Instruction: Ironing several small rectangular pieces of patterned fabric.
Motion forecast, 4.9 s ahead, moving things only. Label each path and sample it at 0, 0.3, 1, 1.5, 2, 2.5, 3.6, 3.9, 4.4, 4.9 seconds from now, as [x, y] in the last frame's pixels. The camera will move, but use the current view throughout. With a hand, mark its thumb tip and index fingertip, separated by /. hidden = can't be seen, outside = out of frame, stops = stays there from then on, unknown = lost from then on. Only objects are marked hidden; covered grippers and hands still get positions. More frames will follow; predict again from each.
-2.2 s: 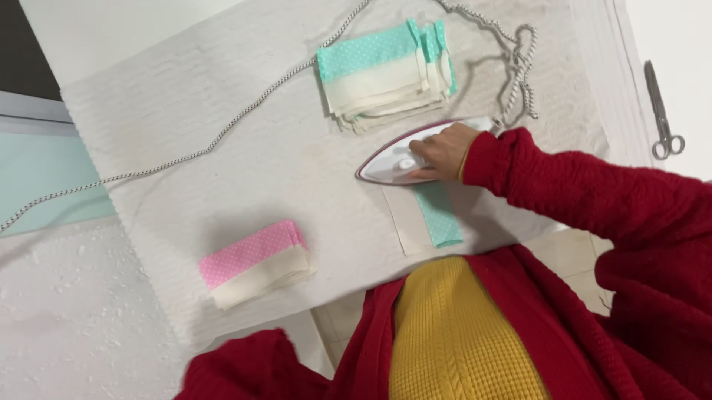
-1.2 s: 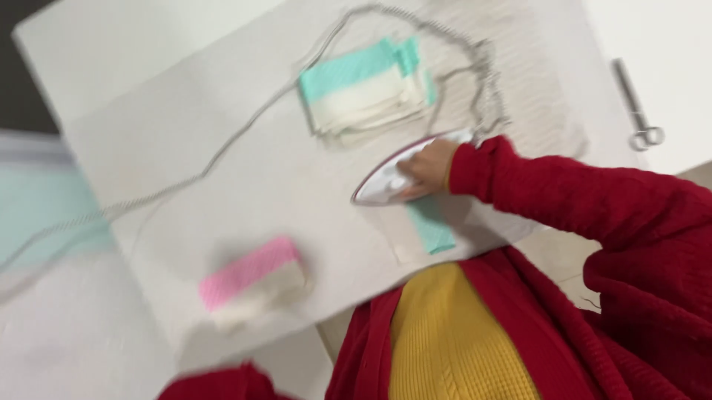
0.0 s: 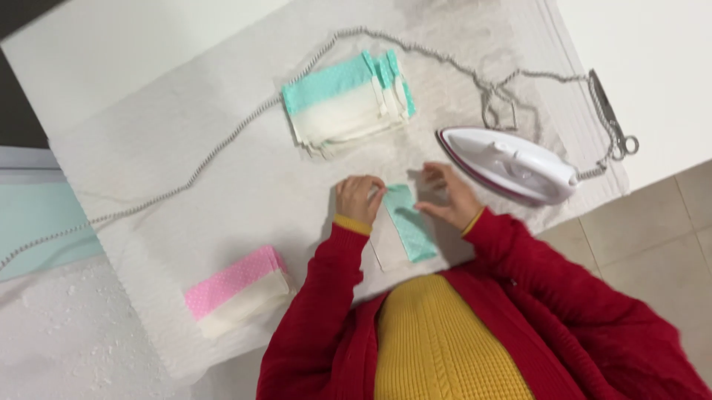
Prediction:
teal dotted and cream fabric piece: [397, 228] [376, 170] [344, 86] stops
pink dotted and cream fabric piece: [237, 291] [237, 291] [237, 291] [237, 291] [222, 280] [355, 247] [413, 210] stops
left hand: [381, 186]/[378, 184] [328, 141]/[318, 125] [303, 242]/[298, 240] [258, 263]/[244, 268] [239, 278]/[234, 277] [317, 235]/[317, 233] [386, 171]/[382, 163] [383, 169]/[380, 163] [379, 172]/[381, 165] [384, 187]/[386, 175]
right hand: [415, 208]/[425, 166] [403, 197]/[408, 154] [385, 172]/[380, 156] [376, 208]/[367, 200] [375, 213]/[368, 207] [388, 276]/[360, 236] [395, 167]/[395, 158] stops

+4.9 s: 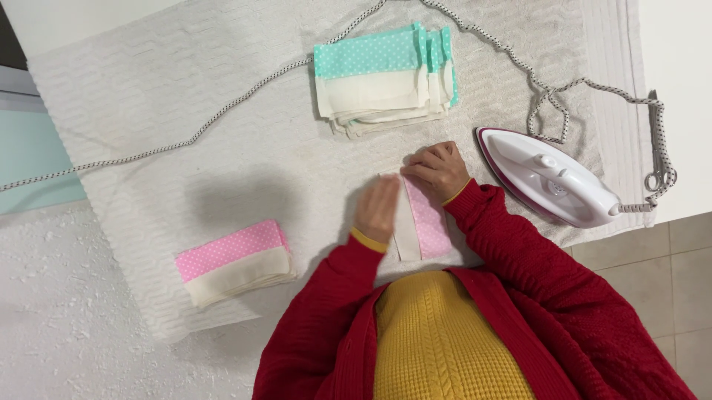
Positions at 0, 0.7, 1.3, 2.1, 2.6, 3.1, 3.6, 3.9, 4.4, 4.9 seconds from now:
white and magenta iron: [547, 179] [547, 179] [547, 179] [484, 177] [479, 174] [482, 167] [459, 169] [438, 168] [429, 166] [456, 169]
left hand: [390, 192]/[395, 180] [412, 202]/[403, 173] [417, 200]/[410, 172] [418, 200]/[410, 171] [414, 202]/[402, 176] [405, 206]/[397, 189] [396, 206]/[391, 191] [385, 208]/[380, 195] [356, 210]/[348, 197] [374, 200]/[379, 179]
right hand: [406, 175]/[406, 170] [425, 177]/[421, 168] [529, 168]/[552, 147] [479, 192]/[500, 172] [479, 191]/[497, 171] [477, 188]/[494, 165] [455, 190]/[467, 164] [433, 187]/[448, 166] [424, 186]/[441, 166] [450, 185]/[464, 161]

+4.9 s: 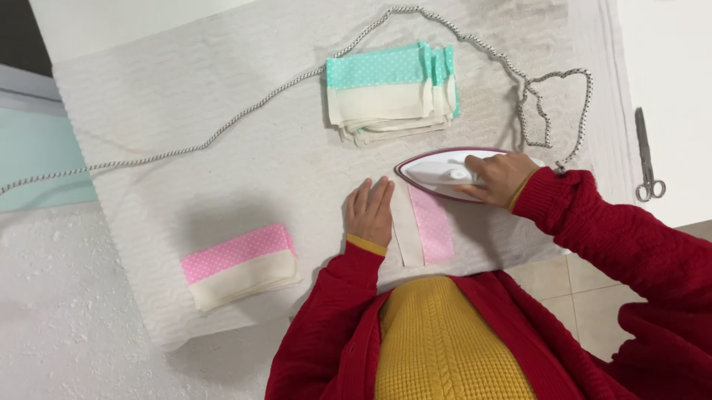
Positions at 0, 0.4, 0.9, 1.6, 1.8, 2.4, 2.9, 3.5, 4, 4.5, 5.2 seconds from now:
white and magenta iron: [463, 174] [495, 169] [445, 174] [454, 176] [478, 179] [525, 190] stops
pink dotted and cream fabric piece: [419, 222] [419, 222] [419, 222] [419, 222] [419, 222] [423, 224] [388, 218] [393, 219] [399, 224] stops
left hand: [384, 203]/[389, 182] [384, 205]/[386, 183] [376, 206]/[373, 196] [383, 190]/[383, 175] [408, 176]/[406, 169] [414, 190]/[413, 184] [360, 254]/[350, 244] [388, 258]/[389, 252] [383, 192]/[368, 163] [379, 186]/[376, 177] [377, 188]/[378, 183]
right hand: [458, 188]/[471, 166] [491, 184]/[512, 168] [437, 188]/[453, 167] [448, 189]/[463, 171] [472, 186]/[496, 174] [440, 224]/[455, 174] [412, 194]/[416, 163] [394, 184]/[392, 161] [398, 184]/[387, 163] [391, 181]/[389, 171] [395, 182]/[395, 177]

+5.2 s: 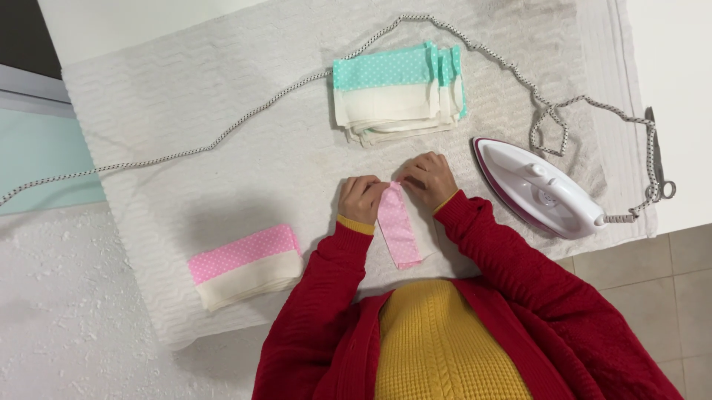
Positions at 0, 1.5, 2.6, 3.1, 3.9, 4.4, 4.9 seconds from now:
white and magenta iron: [537, 189] [537, 189] [534, 189] [460, 183] [427, 176] [409, 176] [405, 176]
left hand: [384, 189]/[385, 184] [392, 211]/[391, 186] [411, 208]/[408, 180] [407, 209]/[402, 184] [383, 213]/[379, 206] [333, 210]/[330, 202] [333, 208]/[327, 195]
right hand: [402, 182]/[402, 178] [415, 185]/[411, 180] [523, 187]/[548, 171] [451, 194]/[471, 174] [416, 191]/[437, 173] [398, 195]/[414, 174] [396, 195]/[415, 173]

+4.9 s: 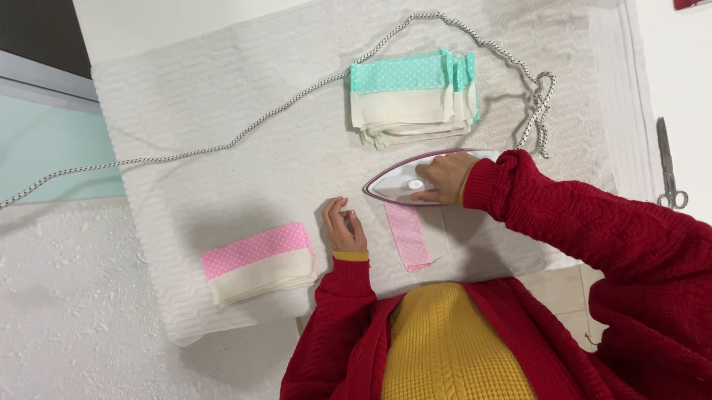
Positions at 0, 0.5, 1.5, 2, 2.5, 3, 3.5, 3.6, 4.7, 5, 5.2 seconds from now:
white and magenta iron: [427, 179] [444, 182] [442, 181] [430, 184] [455, 186] [532, 193] stops
pink dotted and cream fabric piece: [419, 233] [419, 233] [419, 233] [419, 233] [419, 233] [426, 220] [418, 159] [408, 118] [397, 70] stops
pink dotted and cream fabric piece: [257, 262] [257, 262] [257, 262] [257, 262] [257, 262] [257, 262] [257, 262] [257, 262] [257, 262] [257, 262] [203, 271]
left hand: [350, 211]/[345, 198] [372, 214]/[378, 193] [379, 219]/[381, 200] [360, 214]/[356, 200] [374, 191]/[378, 180] [409, 185]/[405, 182] [386, 129]/[385, 114] [358, 96]/[354, 84] [290, 227]/[275, 227] [285, 233]/[279, 229] [283, 235]/[280, 233]
right hand: [413, 200]/[432, 179] [426, 196]/[449, 181] [428, 195]/[447, 178] [413, 199]/[436, 182] [440, 198]/[459, 183] [517, 193]/[543, 190] [434, 197]/[433, 152] [436, 145]/[438, 100] [435, 202]/[440, 187] [434, 206]/[438, 193] [434, 206]/[435, 197]

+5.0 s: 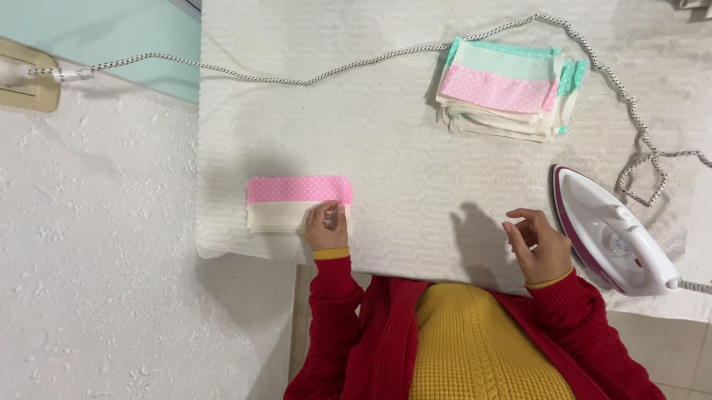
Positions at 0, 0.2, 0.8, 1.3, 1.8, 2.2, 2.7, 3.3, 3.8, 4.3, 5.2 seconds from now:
pink dotted and cream fabric piece: [298, 203] [300, 206] [323, 206] [466, 228] [474, 231] [472, 235] [493, 240] [486, 228] [496, 212] [505, 209] [512, 209]
left hand: [341, 209]/[337, 204] [337, 210]/[335, 207] [324, 216]/[325, 210] [423, 175]/[425, 174] [433, 280]/[434, 262] [446, 267]/[448, 255] [459, 222]/[456, 220] [462, 230]/[463, 218] [473, 181]/[474, 166] [472, 181]/[474, 176] [478, 198]/[485, 188]
right hand: [506, 226]/[513, 215] [507, 226]/[509, 218] [467, 236]/[470, 214] [470, 269]/[464, 245] [487, 188]/[492, 157] [487, 277]/[455, 259] [501, 287]/[470, 268] [504, 192]/[505, 186] [481, 181]/[486, 169] [492, 187]/[491, 181] [500, 192]/[494, 182]

